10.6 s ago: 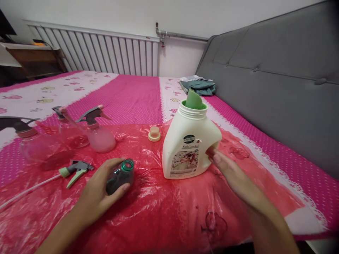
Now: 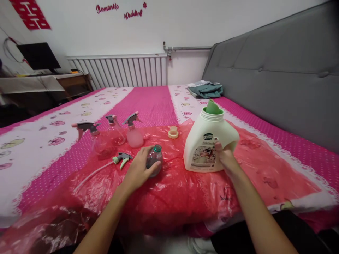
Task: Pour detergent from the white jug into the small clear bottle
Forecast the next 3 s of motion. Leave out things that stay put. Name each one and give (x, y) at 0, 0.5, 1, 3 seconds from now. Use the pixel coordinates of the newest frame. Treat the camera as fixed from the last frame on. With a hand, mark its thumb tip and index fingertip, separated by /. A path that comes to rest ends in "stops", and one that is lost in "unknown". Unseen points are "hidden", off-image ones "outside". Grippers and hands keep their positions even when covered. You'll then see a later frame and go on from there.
left hand: (159, 161)/(156, 150) (153, 162)/(151, 150) (150, 168)/(145, 152) (150, 173)/(145, 159)

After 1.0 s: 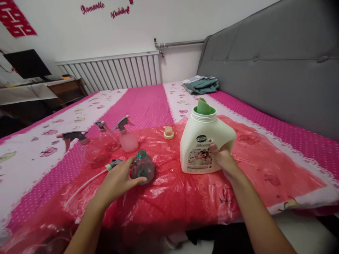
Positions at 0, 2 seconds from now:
left hand: (145, 175)/(140, 157) (146, 179)/(141, 165)

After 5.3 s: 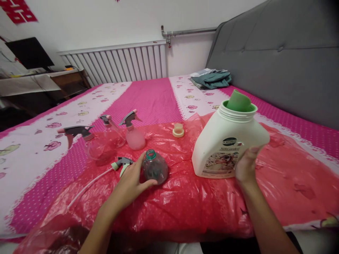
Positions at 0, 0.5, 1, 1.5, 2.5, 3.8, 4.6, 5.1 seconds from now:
left hand: (153, 178)/(147, 154) (153, 175)/(146, 151) (125, 162)/(118, 155) (127, 166)/(122, 161) (126, 164)/(120, 157) (121, 170)/(114, 168) (122, 170)/(113, 169) (126, 165)/(117, 157)

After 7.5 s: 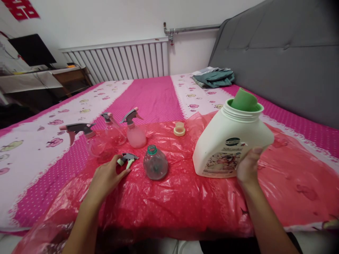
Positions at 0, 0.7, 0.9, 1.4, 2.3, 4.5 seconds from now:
left hand: (128, 167)/(124, 160) (126, 165)/(120, 157) (126, 165)/(120, 157) (126, 165)/(121, 158) (127, 163)/(121, 155) (150, 166)/(148, 154)

